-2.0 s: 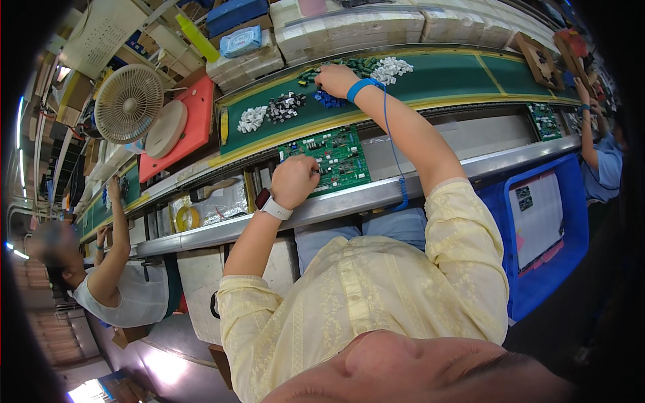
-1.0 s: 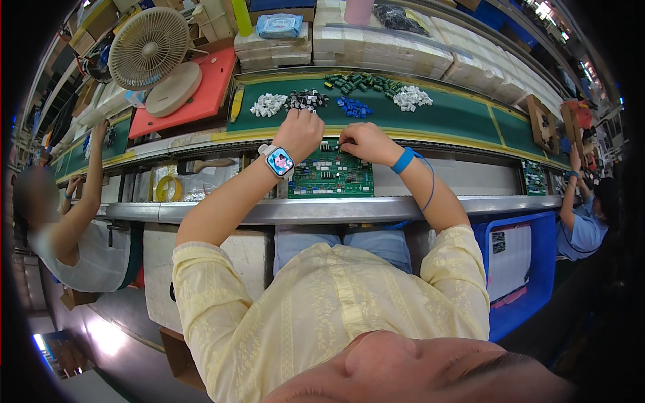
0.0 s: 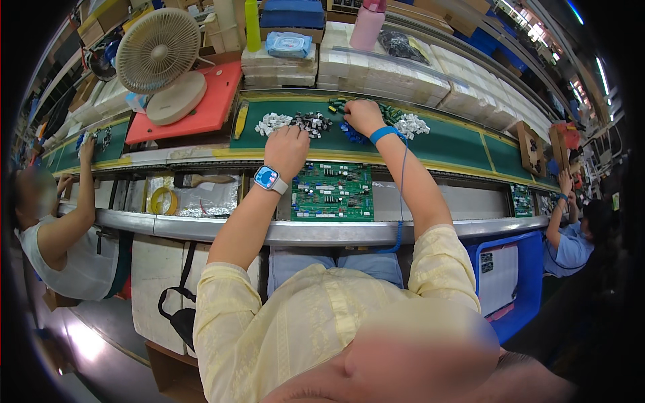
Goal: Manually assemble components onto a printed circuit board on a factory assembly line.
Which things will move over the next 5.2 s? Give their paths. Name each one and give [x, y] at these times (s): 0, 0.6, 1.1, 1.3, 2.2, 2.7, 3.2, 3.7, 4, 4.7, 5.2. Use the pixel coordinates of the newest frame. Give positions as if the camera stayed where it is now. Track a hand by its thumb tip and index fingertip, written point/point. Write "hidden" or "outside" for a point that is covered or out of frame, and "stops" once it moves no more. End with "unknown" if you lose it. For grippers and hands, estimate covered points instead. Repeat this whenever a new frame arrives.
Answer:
green printed circuit board: [333, 191] [333, 191] [333, 191] [333, 191] [333, 191] [333, 191] [334, 191] [422, 196] [477, 197] [516, 197] [536, 201]
small green capacitor: [344, 108] [353, 173] [350, 198] [349, 198] [349, 198] [348, 199] hidden hidden hidden hidden hidden
left hand: [306, 139]/[302, 140] [309, 139]/[303, 137] [307, 138]/[301, 135] [307, 139]/[301, 135] [308, 139]/[303, 134] [309, 139]/[303, 135] [302, 139]/[296, 134] [294, 137]/[288, 132] stops
right hand: [348, 116]/[350, 114] [357, 174]/[352, 168] [356, 197]/[354, 192] [355, 198]/[353, 192] [356, 200]/[354, 195] [355, 202]/[353, 195] [287, 253]/[280, 226] [372, 238]/[383, 224] [440, 215]/[450, 217] [493, 206]/[497, 212] [431, 162]/[436, 160]

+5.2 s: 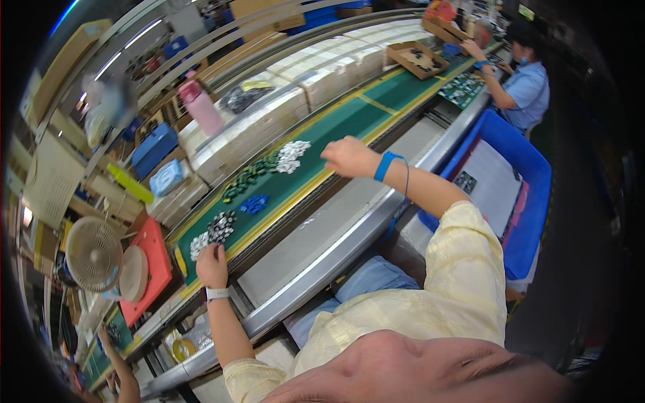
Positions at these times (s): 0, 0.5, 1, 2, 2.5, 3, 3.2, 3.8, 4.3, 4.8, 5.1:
left hand: [220, 248]/[215, 247] [225, 246]/[221, 246] [227, 248]/[224, 248] [226, 249]/[223, 250] [235, 247]/[231, 247] [238, 248]/[234, 247] [237, 248]/[233, 247] [237, 247]/[233, 246] [229, 245]/[225, 242] unknown
right hand: [328, 166]/[331, 161] [298, 236]/[295, 233] [310, 240]/[301, 233] [310, 239]/[303, 230] [321, 240]/[310, 232] [323, 242]/[312, 236] [323, 241]/[312, 234] [323, 238]/[312, 231] [319, 239]/[308, 230] [349, 214]/[334, 194] [351, 211]/[337, 192]

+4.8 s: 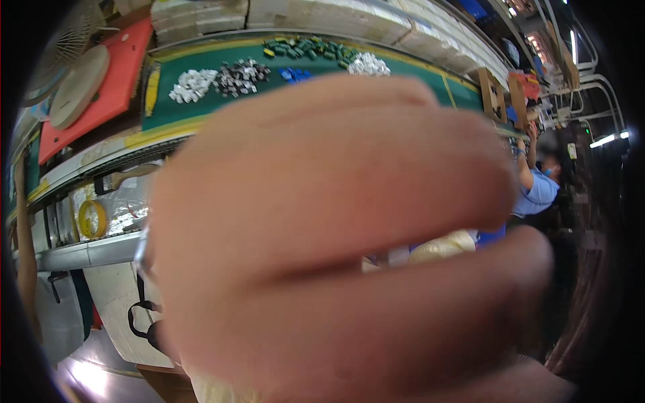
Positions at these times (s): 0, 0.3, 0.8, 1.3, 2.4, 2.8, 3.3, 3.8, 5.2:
smartphone: hidden hidden [370, 130] [374, 135] hidden hidden hidden [378, 142] [378, 142]
right hand: [361, 157]/[361, 128] [363, 155]/[364, 128] [373, 163]/[372, 139] [388, 143]/[388, 138] [400, 144]/[396, 140] [394, 139]/[388, 134] [388, 132]/[381, 126] [403, 127]/[398, 131] [393, 138]/[387, 144]

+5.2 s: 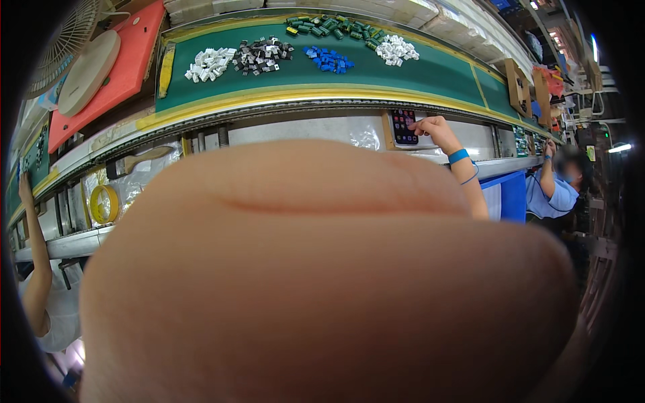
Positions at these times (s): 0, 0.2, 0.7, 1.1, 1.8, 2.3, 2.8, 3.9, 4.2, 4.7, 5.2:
smartphone: [405, 128] [405, 128] [405, 128] [405, 128] [405, 128] [405, 128] [390, 112] [398, 109] [387, 114] [408, 118] [408, 118]
left hand: [322, 233]/[390, 193] [324, 234]/[392, 195] [307, 242]/[374, 206] [287, 258]/[352, 238] [423, 247]/[477, 232] [367, 139]/[378, 127] [307, 89]/[306, 88] [305, 113]/[307, 109] [324, 134]/[327, 126] [323, 121]/[324, 115] [312, 121]/[309, 116]
right hand: [419, 125]/[413, 131] [420, 124]/[414, 130] [420, 125]/[418, 131] [428, 118]/[426, 126] [417, 116]/[415, 125] [397, 107]/[396, 112] [370, 126]/[366, 131] [384, 133]/[389, 140] [381, 140]/[384, 143] [393, 104]/[390, 102] [307, 102]/[299, 94]

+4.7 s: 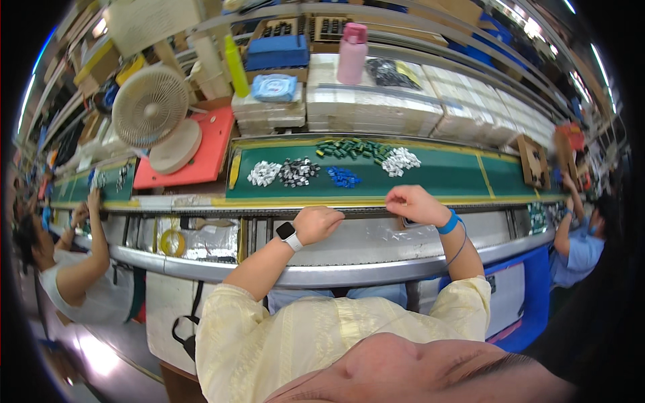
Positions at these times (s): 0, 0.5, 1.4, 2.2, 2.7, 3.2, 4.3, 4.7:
pink thermos bottle: [352, 63] [352, 63] [352, 63] [352, 63] [352, 63] [353, 61] [360, 63] [379, 127]
dark pink thermos lid: [355, 33] [355, 33] hidden hidden hidden [352, 33] [363, 39] [395, 68]
left hand: [339, 223]/[341, 218] [333, 222]/[331, 218] [335, 224]/[334, 220] [330, 219]/[331, 216] [335, 216]/[334, 212] [343, 235]/[336, 233] [347, 230]/[340, 228] [335, 209]/[333, 191]
right hand: [389, 211]/[390, 209] [324, 210]/[320, 203] [508, 246]/[503, 238] unknown

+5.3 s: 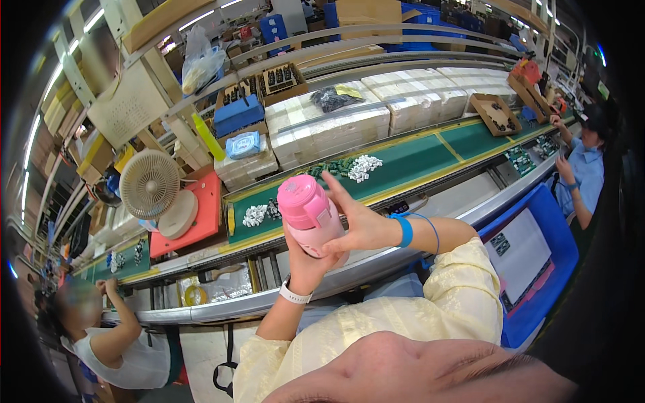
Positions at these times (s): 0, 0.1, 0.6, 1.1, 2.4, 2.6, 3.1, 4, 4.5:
pink thermos bottle: [315, 230] [317, 235] [323, 246] [326, 247] [296, 251] [294, 250] [291, 246] [292, 243] hidden
dark pink thermos lid: [301, 198] [307, 203] [329, 208] [354, 165] [378, 158] [377, 159] hidden hidden [376, 158]
left hand: [343, 251]/[291, 209] [342, 254]/[290, 213] [343, 267]/[290, 225] [345, 274]/[293, 220] [282, 250]/[262, 241] [274, 255]/[259, 237] [234, 291]/[243, 199] [234, 294]/[237, 195] unknown
right hand: [327, 252]/[327, 169] [326, 245]/[329, 160] [326, 232]/[313, 189] [380, 138]/[332, 148] [408, 133]/[354, 136] [408, 133]/[353, 137] unknown

